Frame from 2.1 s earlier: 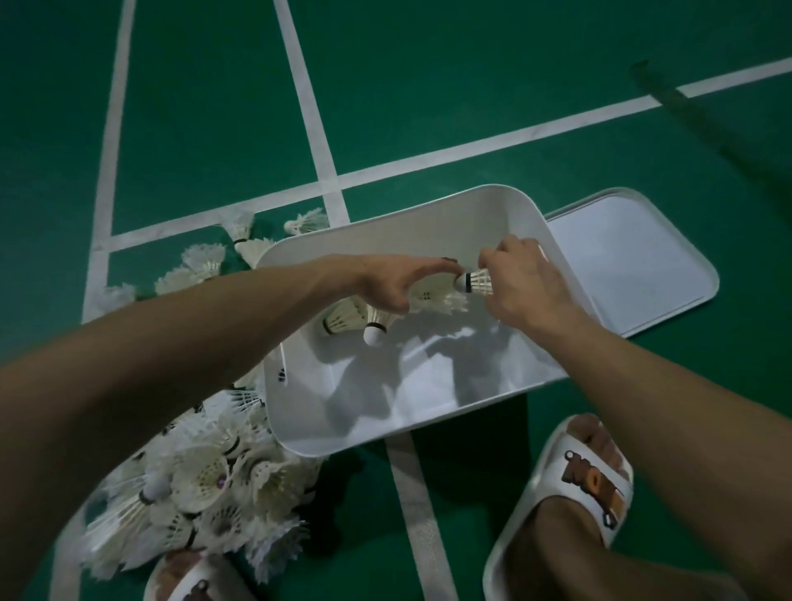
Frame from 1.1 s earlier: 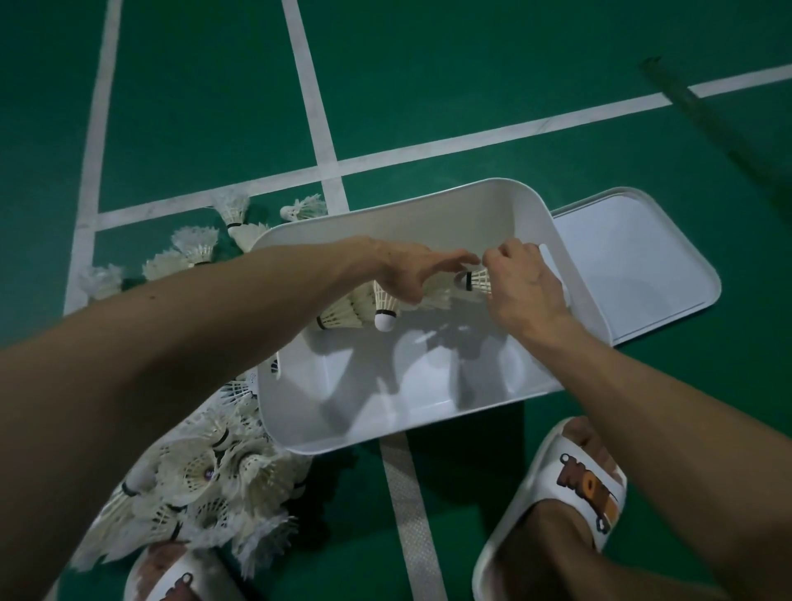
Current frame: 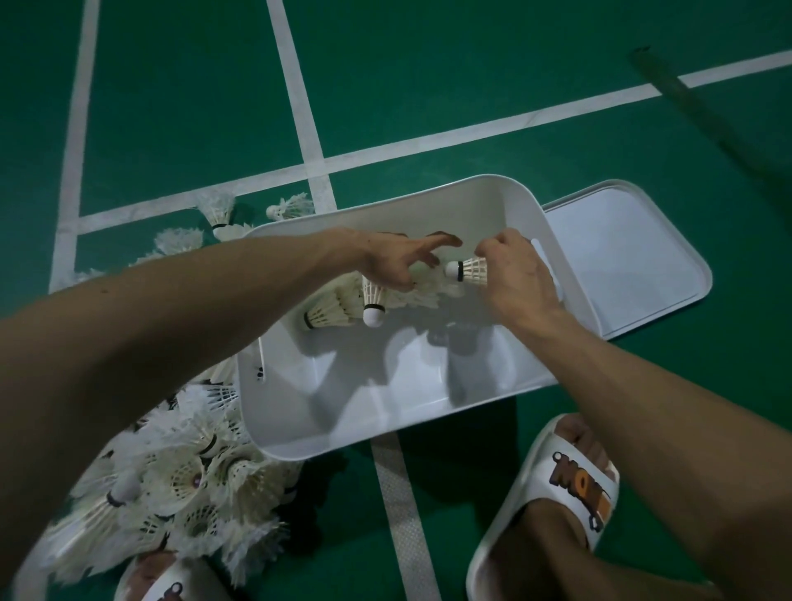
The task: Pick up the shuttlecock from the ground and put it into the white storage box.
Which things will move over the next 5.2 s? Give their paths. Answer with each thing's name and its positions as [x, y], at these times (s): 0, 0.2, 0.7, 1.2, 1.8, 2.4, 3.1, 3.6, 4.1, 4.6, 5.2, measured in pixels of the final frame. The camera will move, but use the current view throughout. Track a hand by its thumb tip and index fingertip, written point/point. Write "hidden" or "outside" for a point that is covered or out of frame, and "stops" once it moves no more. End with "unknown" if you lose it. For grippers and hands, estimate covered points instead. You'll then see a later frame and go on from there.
white feather shuttlecock: [469, 270] [470, 267] [461, 265] [456, 278] [463, 286] [449, 280] [457, 275] hidden hidden hidden [459, 284]
white feather shuttlecock: [374, 301] [369, 302] [364, 304] [363, 308] [342, 317] [328, 336] [335, 338] [342, 339] [354, 337] [358, 304] [331, 349]
left hand: [404, 288]/[455, 243] [402, 287]/[454, 243] [397, 287]/[451, 244] [390, 288]/[440, 251] [367, 291]/[414, 268] [353, 314]/[406, 274] [350, 314]/[407, 270] [360, 330]/[393, 271] [367, 316]/[373, 262] [352, 322]/[352, 297] [310, 309]/[317, 279]
right hand: [491, 275]/[483, 252] [489, 273]/[480, 246] [481, 253]/[475, 249] [464, 269]/[466, 255] [470, 289]/[453, 247] [462, 283]/[447, 250] [454, 290]/[464, 250] [389, 324]/[397, 275] [367, 342]/[374, 271] [373, 322]/[371, 256] [357, 359]/[350, 316]

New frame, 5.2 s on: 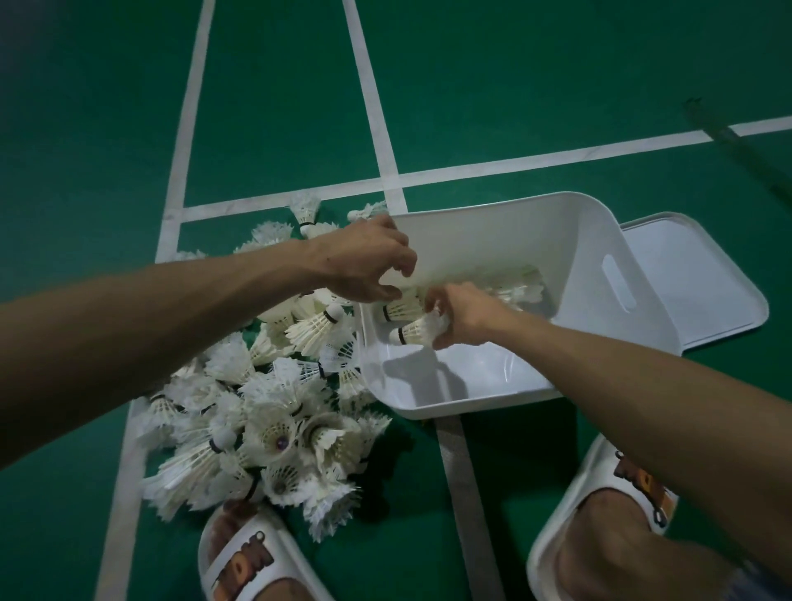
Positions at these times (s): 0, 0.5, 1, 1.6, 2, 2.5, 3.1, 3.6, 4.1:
white feather shuttlecock: [421, 331] [409, 339] [404, 342] [407, 356] stops
bright white shuttlecock: hidden hidden hidden hidden [283, 369] [300, 366] [262, 344] [295, 209] [428, 186]
white feather shuttlecock: hidden hidden hidden hidden hidden hidden [259, 369] [272, 268] [383, 200]
white feather shuttlecock: hidden hidden hidden hidden hidden hidden [228, 412] [250, 324] [377, 252]
white feather shuttlecock: hidden hidden hidden hidden [242, 364] [261, 385] [232, 341] [218, 233] [338, 169]
left hand: [407, 294]/[411, 270] [354, 286]/[359, 238] [331, 300]/[330, 265] [299, 332]/[310, 286] [240, 381]/[257, 366] [258, 411]/[278, 370] [247, 372]/[256, 342] [255, 275]/[261, 222] [370, 195]/[362, 148]
right hand: [434, 347]/[427, 309] [427, 351]/[417, 318] [421, 364]/[410, 315] [323, 290]/[316, 276] [294, 380]/[284, 344] [311, 372]/[305, 341] [293, 349]/[273, 304] [324, 219]/[312, 126] [442, 176]/[424, 129]

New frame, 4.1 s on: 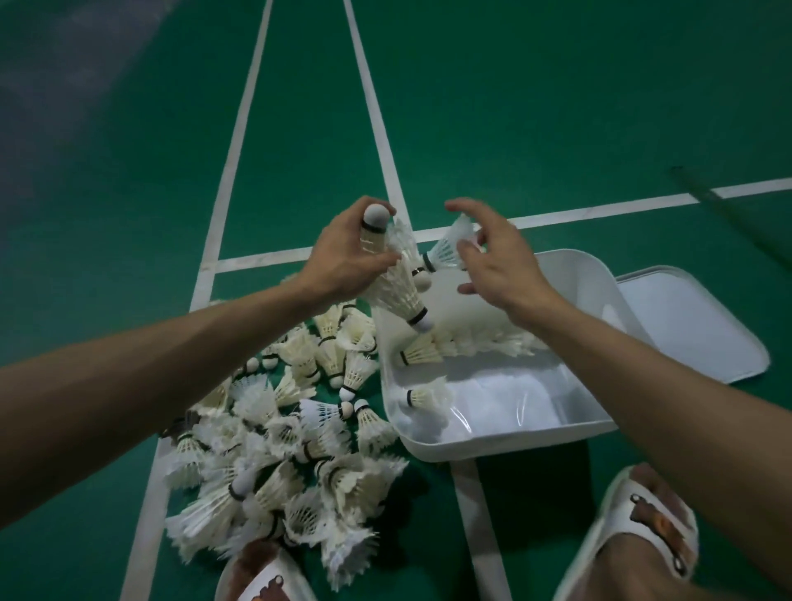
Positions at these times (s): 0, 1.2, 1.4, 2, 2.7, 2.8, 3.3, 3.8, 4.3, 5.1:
bright white shuttlecock: [450, 247] [527, 305] [531, 316] [488, 375] [452, 389] [448, 390] [470, 390] stops
white feather shuttlecock: [410, 257] [479, 311] [473, 352] [451, 346] [443, 346] [442, 347] [468, 335] [516, 338] [507, 359] [504, 376]
white feather shuttlecock: [403, 300] [462, 353] [445, 383] [416, 375] [413, 378] [412, 378] [437, 366] [461, 366] [428, 382] [444, 370]
white feather shuttlecock: [372, 232] [440, 285] [445, 319] [438, 325] [438, 325] [436, 325] [447, 307] [457, 308] [445, 330] [451, 319]
left hand: [399, 253]/[393, 215] [455, 333]/[469, 276] [446, 368]/[476, 314] [437, 366]/[457, 324] [434, 367]/[452, 325] [433, 369]/[451, 325] [447, 353]/[464, 306] [465, 356]/[485, 299] [444, 369]/[460, 342] [454, 361]/[468, 310]
right hand: [460, 237]/[444, 200] [506, 320]/[505, 291] [508, 334]/[508, 304] [477, 392]/[484, 362] [457, 412]/[461, 390] [451, 406]/[456, 389] [483, 353]/[476, 328] [500, 353]/[486, 310] [496, 360]/[476, 334] [506, 385]/[488, 347]

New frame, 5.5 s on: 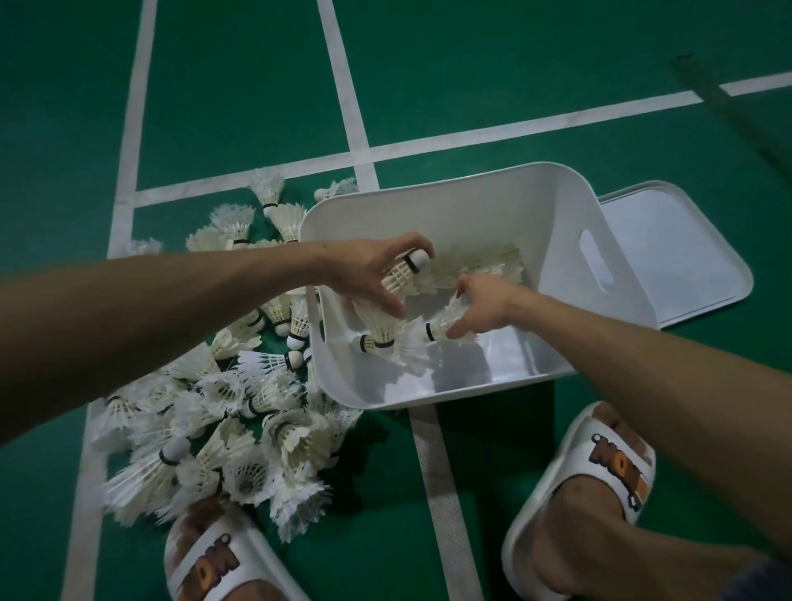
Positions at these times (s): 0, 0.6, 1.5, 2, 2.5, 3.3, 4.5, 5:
white feather shuttlecock: [445, 321] [418, 336] [433, 334] [433, 334] [433, 334] [433, 334] hidden hidden
white feather shuttlecock: [381, 326] [384, 320] [500, 305] [475, 313] [437, 324] [445, 326] stops
white feather shuttlecock: [403, 271] [401, 266] [422, 271] [416, 295] [407, 301] [482, 289] [464, 316] [458, 321]
left hand: [404, 313]/[429, 257] [406, 306]/[426, 250] [436, 300]/[443, 264] [423, 317]/[430, 288] [411, 323]/[421, 295] [481, 284]/[460, 269] [383, 330]/[462, 314] [380, 333]/[455, 305]
right hand: [445, 332]/[454, 296] [424, 349]/[423, 300] [498, 322]/[462, 274] [476, 328]/[475, 290] [448, 346]/[440, 303] [480, 312]/[469, 272] [459, 333]/[458, 298] [464, 340]/[469, 325]

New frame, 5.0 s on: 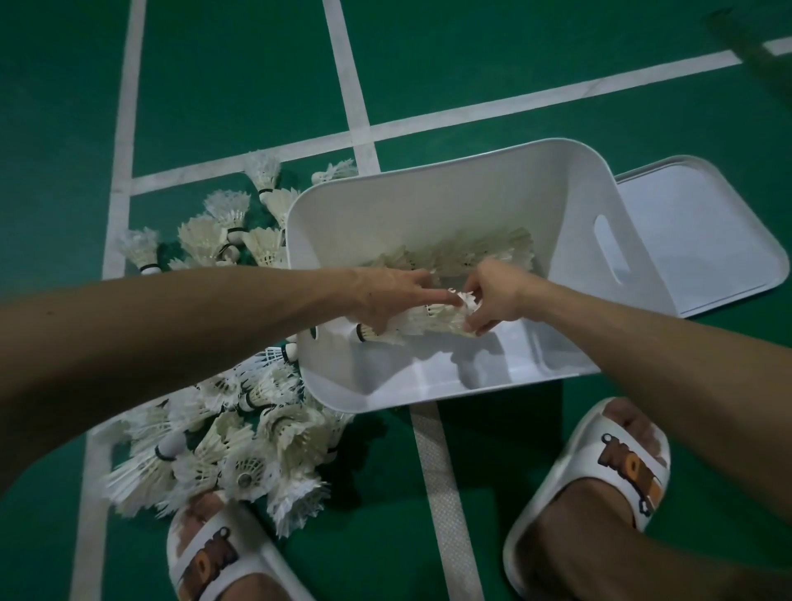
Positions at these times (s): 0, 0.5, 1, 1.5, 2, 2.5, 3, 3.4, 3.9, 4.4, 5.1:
white feather shuttlecock: hidden hidden hidden hidden [258, 396] [211, 319] [424, 197] [527, 281] [482, 308] [472, 300] [472, 305]
white feather shuttlecock: hidden hidden hidden hidden [230, 364] [170, 321] [344, 243] [427, 340] [423, 351] [419, 343] [490, 282]
white feather shuttlecock: hidden hidden hidden hidden [201, 382] [133, 336] [300, 257] [388, 338] [384, 344] [380, 342] [446, 299]
left hand: [379, 325]/[458, 295] [395, 310]/[432, 282] [191, 305]/[198, 279] [229, 388]/[246, 341] [210, 368]/[230, 332] [147, 301]/[170, 293] [338, 216]/[362, 185] [428, 324]/[477, 276] [419, 336]/[464, 290] [414, 329]/[455, 280] [478, 271]/[469, 237]
right hand: [467, 332]/[473, 316] [476, 313]/[475, 274] [204, 308]/[210, 264] [233, 395]/[230, 345] [272, 384]/[243, 347] [208, 343]/[221, 296] [426, 231]/[419, 178] [540, 299]/[530, 266] [481, 331]/[488, 290] [479, 325]/[495, 311] [481, 317]/[468, 225]

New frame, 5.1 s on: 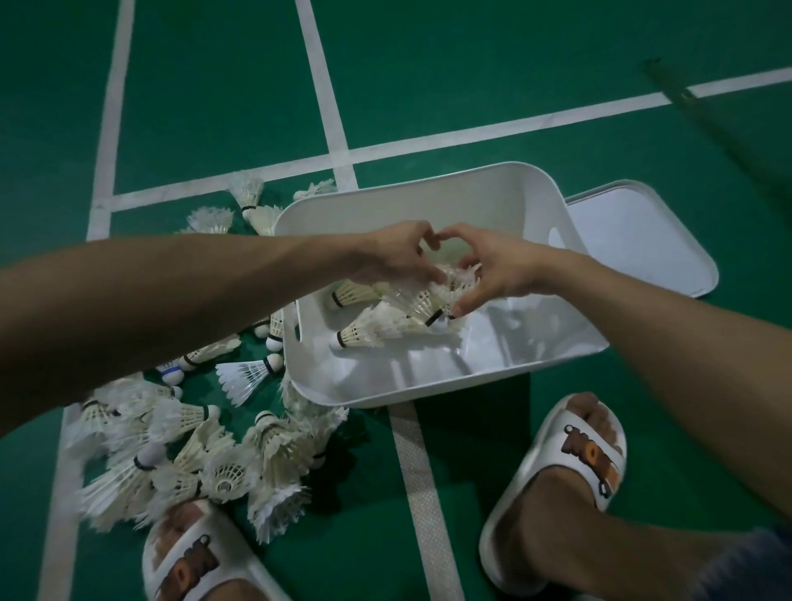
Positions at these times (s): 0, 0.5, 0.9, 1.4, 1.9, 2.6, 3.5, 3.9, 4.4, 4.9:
white feather shuttlecock: [459, 288] [489, 281] [480, 296] [470, 308] [468, 307] hidden [469, 312] stops
white feather shuttlecock: [421, 305] [393, 325] [383, 326] [371, 326] [375, 313] [476, 296] [506, 294] [503, 289] [495, 285] [492, 295]
left hand: [449, 278]/[440, 248] [419, 334]/[471, 285] unknown
right hand: [452, 318]/[438, 237] [490, 299]/[478, 264] [476, 314]/[482, 276] [486, 327]/[478, 298] [481, 318]/[476, 288] [472, 303]/[461, 245] [504, 299]/[474, 271] [499, 294]/[477, 264] [488, 288]/[491, 256] [494, 311]/[494, 267]

